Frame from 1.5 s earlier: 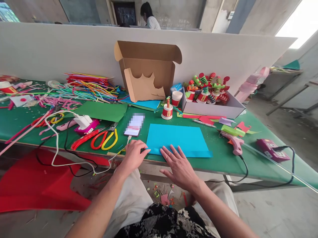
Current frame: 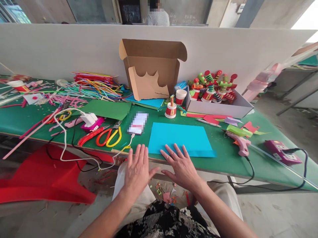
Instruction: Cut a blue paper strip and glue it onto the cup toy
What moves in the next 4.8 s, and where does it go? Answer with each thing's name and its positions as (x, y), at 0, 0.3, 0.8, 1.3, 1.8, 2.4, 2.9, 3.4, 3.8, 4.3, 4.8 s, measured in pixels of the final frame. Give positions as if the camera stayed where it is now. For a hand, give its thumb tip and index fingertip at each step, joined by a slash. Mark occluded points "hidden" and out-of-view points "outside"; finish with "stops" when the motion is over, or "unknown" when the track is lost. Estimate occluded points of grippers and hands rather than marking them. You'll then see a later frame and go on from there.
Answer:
left hand: (157, 163)/(148, 147) (168, 170)/(166, 149) (168, 173)/(167, 150) (169, 173)/(166, 149) (168, 172)/(166, 150) (168, 170)/(170, 155) (168, 169)/(171, 156) (167, 169)/(172, 157) (166, 171)/(170, 156) (210, 177)/(206, 157) (173, 170)/(169, 149)
right hand: (163, 170)/(160, 150) (163, 170)/(161, 151) (195, 163)/(195, 150) (211, 154)/(207, 149) (213, 158)/(212, 154) (212, 158)/(210, 154) (177, 162)/(175, 147) (186, 168)/(184, 153) (199, 173)/(197, 158) (210, 175)/(205, 160) (212, 174)/(207, 158)

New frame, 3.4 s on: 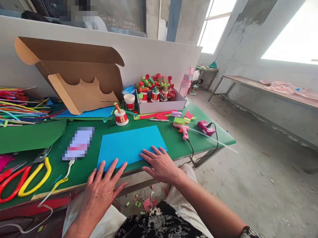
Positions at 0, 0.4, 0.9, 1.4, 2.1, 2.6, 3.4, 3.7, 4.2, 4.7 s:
left hand: (124, 179)/(127, 164) (123, 182)/(125, 164) (162, 167)/(158, 150) (129, 177)/(123, 157) (129, 173)/(130, 157) (109, 184)/(104, 164) (133, 171)/(131, 154) (121, 177)/(115, 158) (109, 180)/(102, 161) (110, 179)/(104, 161)
right hand: (141, 169)/(139, 155) (155, 167)/(152, 154) (164, 164)/(159, 152) (165, 163)/(159, 150) (123, 175)/(124, 157) (152, 166)/(150, 150) (131, 175)/(135, 153) (147, 166)/(150, 148) (162, 159)/(162, 145) (161, 157)/(164, 145)

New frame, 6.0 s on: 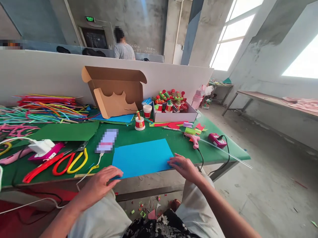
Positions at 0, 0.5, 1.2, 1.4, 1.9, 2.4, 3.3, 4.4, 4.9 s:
blue paper sheet: (143, 157) (141, 155) (142, 153) (144, 155) (143, 158) (162, 170) (160, 169) (109, 97) (130, 84)
left hand: (120, 177)/(123, 177) (120, 150)/(117, 155) (132, 149)/(134, 147) (143, 152)/(141, 149) (147, 152)/(139, 153) (161, 169)/(157, 171) (158, 171)/(157, 172) (110, 95)/(113, 98) (140, 92)/(142, 92)
right hand: (170, 165)/(166, 165) (167, 146)/(171, 152) (169, 149)/(168, 151) (170, 150)/(168, 151) (176, 140)/(175, 140) (166, 150)/(164, 151) (168, 143)/(164, 149) (165, 146)/(164, 153) (164, 147)/(165, 154)

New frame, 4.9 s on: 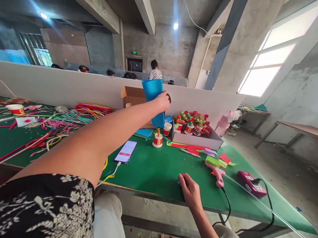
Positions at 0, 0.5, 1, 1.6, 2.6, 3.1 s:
blue paper sheet: (156, 104) (158, 106) (168, 109) (184, 139) (152, 171) (159, 165)
left hand: (164, 112)/(165, 112) (168, 115)/(172, 113) (165, 108)/(165, 107) (184, 136)/(181, 133) unknown
right hand: (179, 174)/(179, 183) (179, 175)/(178, 182) (180, 171)/(178, 179) (191, 148)/(188, 155) (198, 149)/(186, 149) (193, 166)/(190, 164)

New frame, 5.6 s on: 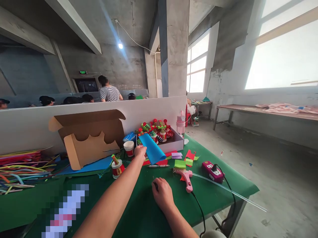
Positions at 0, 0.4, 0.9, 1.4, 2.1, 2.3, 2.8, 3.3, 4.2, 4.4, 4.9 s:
blue paper sheet: hidden (139, 181) (99, 228) (112, 223) (117, 217) (116, 218) (119, 215) (118, 216) (117, 220) (116, 220) (114, 221)
right hand: (155, 183)/(153, 188) (155, 179)/(154, 186) (136, 204)/(136, 189) (136, 220)/(132, 207) (156, 229)/(147, 222) outside/(142, 224) outside outside outside/(141, 224) outside/(148, 224) (157, 235)/(152, 214)

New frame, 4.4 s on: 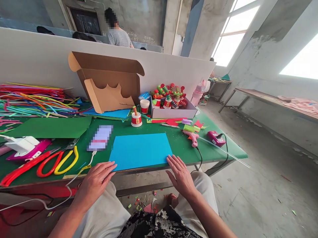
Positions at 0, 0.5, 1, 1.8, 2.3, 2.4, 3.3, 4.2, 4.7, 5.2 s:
blue paper sheet: (142, 151) (142, 150) (142, 149) (142, 149) (142, 149) (142, 149) (144, 150) (153, 155) stops
scissors with red and yellow handles: (62, 157) (62, 157) (62, 157) (62, 157) (62, 157) (62, 157) (62, 157) (62, 156) (77, 189) (98, 233)
left hand: (114, 172)/(120, 165) (121, 172)/(124, 163) (124, 168)/(130, 160) (124, 168)/(128, 165) (121, 169)/(127, 167) (120, 169)/(126, 167) (116, 177)/(123, 174) (62, 160)/(59, 157) unknown
right hand: (167, 170)/(164, 157) (172, 164)/(169, 153) (156, 167)/(154, 156) (147, 169)/(144, 159) (146, 165)/(143, 162) (146, 164)/(143, 163) (150, 170)/(147, 170) (151, 183)/(153, 193) (156, 174)/(158, 188) (150, 183)/(151, 194)

